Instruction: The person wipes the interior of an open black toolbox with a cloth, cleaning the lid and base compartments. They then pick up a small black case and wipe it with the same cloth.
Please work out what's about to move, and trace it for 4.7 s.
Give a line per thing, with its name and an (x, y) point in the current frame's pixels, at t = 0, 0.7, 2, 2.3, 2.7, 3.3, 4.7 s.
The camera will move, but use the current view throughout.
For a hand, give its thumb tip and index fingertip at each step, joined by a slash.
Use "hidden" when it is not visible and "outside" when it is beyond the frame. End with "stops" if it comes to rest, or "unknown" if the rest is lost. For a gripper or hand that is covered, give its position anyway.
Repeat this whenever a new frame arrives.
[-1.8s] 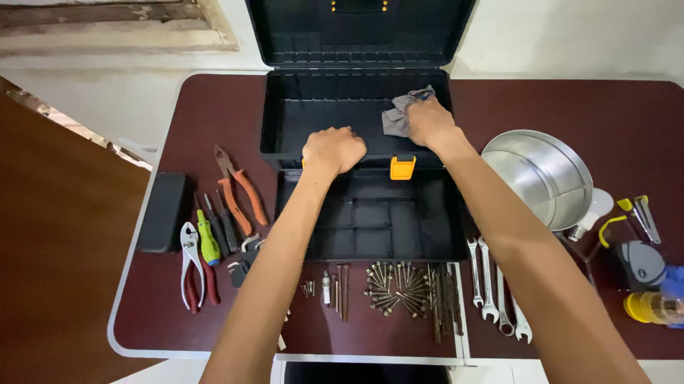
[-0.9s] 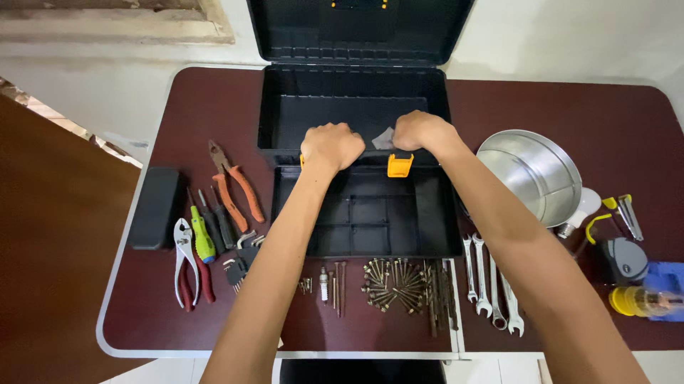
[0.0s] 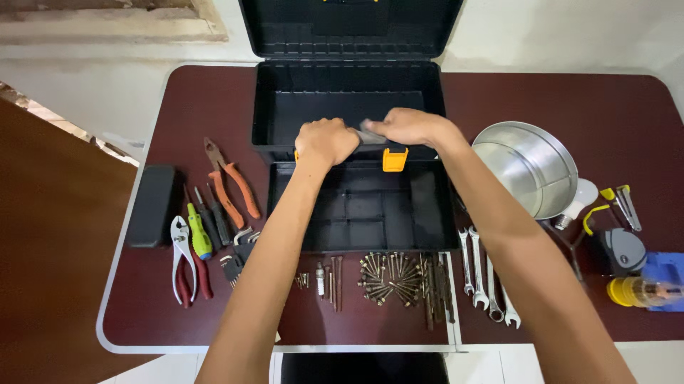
grey cloth with blue patch: (370, 135) (428, 122) (427, 183) (425, 182) (427, 218) (439, 132) (365, 141)
left hand: (347, 131)/(339, 138) (358, 116)/(355, 115) (390, 223)/(391, 195) (389, 220)/(391, 193) (390, 220)/(391, 195) (381, 185)/(380, 162) (337, 140)/(312, 144)
right hand: (369, 127)/(399, 145) (440, 106)/(435, 128) (427, 204)/(419, 191) (426, 204)/(417, 193) (426, 242)/(425, 226) (440, 137)/(446, 120) (373, 135)/(371, 136)

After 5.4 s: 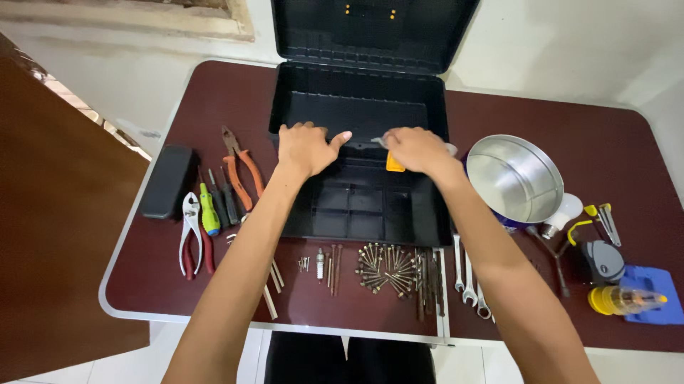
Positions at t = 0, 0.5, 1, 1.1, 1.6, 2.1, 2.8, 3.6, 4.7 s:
grey cloth with blue patch: (379, 141) (385, 142) (407, 102) (402, 127) (381, 139) (385, 139) (390, 138) hidden (374, 144)
left hand: (347, 135)/(321, 141) (348, 134)/(322, 142) (348, 135)/(323, 140) (349, 134)/(322, 138) (349, 133)/(321, 138) (350, 136)/(322, 141) (350, 136)/(321, 151) (351, 135)/(321, 148) (352, 123)/(342, 124)
right hand: (387, 135)/(384, 137) (387, 138)/(390, 145) (420, 90)/(417, 83) (415, 126)/(412, 121) (387, 134)/(391, 137) (394, 129)/(416, 151) (391, 125)/(406, 145) (384, 132)/(407, 163) (387, 128)/(391, 148)

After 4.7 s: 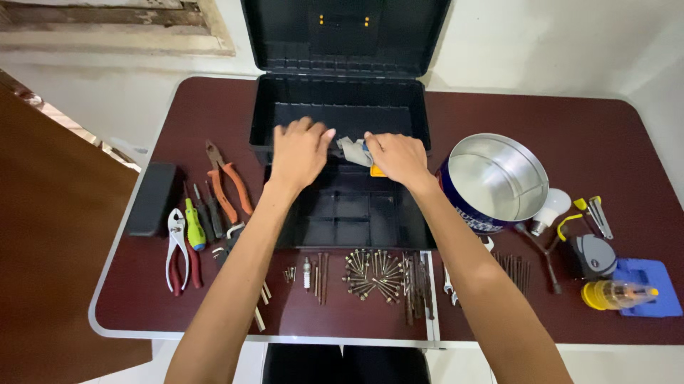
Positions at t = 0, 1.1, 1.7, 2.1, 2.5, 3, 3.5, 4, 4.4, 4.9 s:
grey cloth with blue patch: (356, 151) (369, 153) (365, 143) (352, 144) (344, 146) (333, 149) (324, 146) (351, 149) (303, 143) (335, 147)
left hand: (331, 132)/(322, 134) (364, 142)/(357, 149) (355, 141)/(350, 148) (335, 144)/(335, 149) (349, 145)/(360, 147) (321, 143)/(318, 150) (313, 137)/(299, 151) (346, 138)/(336, 154) (297, 135)/(286, 152) (324, 133)/(312, 150)
right hand: (367, 136)/(373, 154) (379, 125)/(383, 143) (375, 132)/(383, 152) stops

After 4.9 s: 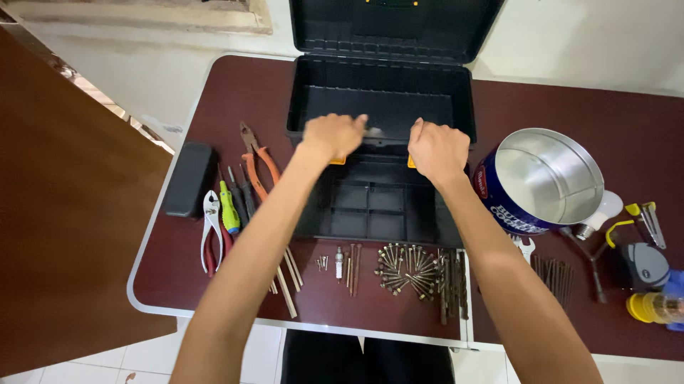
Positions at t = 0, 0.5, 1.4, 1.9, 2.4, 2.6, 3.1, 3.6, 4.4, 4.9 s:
grey cloth with blue patch: (372, 132) (388, 133) (386, 132) (383, 130) (347, 129) (362, 129) (354, 133) (396, 128) (381, 131) (317, 128)
left hand: (362, 116)/(346, 134) (381, 112)/(370, 129) (375, 116)/(361, 131) (376, 114)/(369, 124) (337, 116)/(323, 131) (351, 114)/(337, 131) (346, 118)/(327, 137) (384, 112)/(380, 120) (363, 128)/(368, 131) (373, 126)/(371, 132)

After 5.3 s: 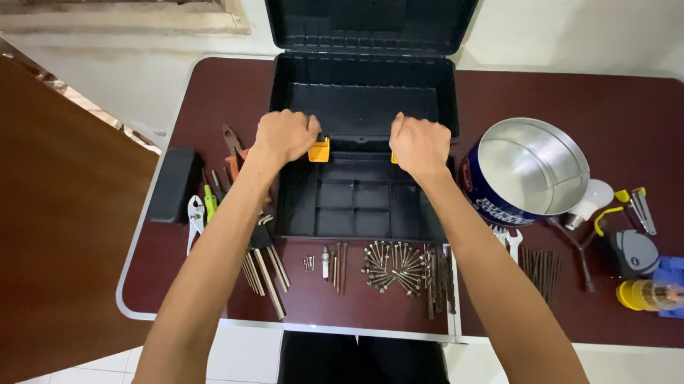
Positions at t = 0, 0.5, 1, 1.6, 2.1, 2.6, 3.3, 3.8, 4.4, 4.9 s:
grey cloth with blue patch: (322, 129) (349, 132) (312, 132) (352, 132) (327, 131) (350, 130) (354, 140) (346, 141) (390, 140) (387, 142)
left hand: (317, 117)/(306, 131) (348, 125)/(340, 132) (363, 124)/(359, 121) (349, 139)/(343, 118) (319, 140)/(317, 110) (316, 126)/(308, 128) (318, 125)/(307, 134) (319, 124)/(308, 134) (320, 125)/(308, 131) (362, 117)/(347, 134)
right hand: (399, 115)/(410, 143) (400, 116)/(407, 142) (399, 114)/(410, 139) (400, 116)/(403, 129) (341, 111)/(338, 109) (357, 122)/(353, 118) (356, 126)/(358, 133) (335, 119)/(340, 130) (399, 121)/(408, 136) (396, 121)/(407, 142)

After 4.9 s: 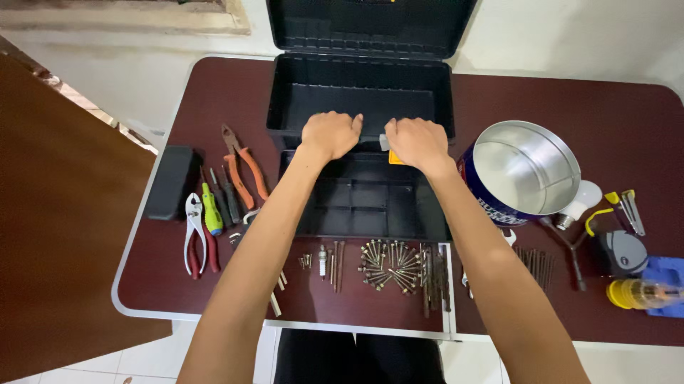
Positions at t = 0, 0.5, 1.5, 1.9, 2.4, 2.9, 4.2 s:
grey cloth with blue patch: (385, 142) (384, 141) (397, 141) (384, 143) (396, 139) (398, 144) (403, 148)
right hand: (394, 121)/(404, 142) (388, 121)/(399, 140) (402, 121)/(406, 134) (386, 122)/(389, 136) (399, 123)/(411, 139) stops

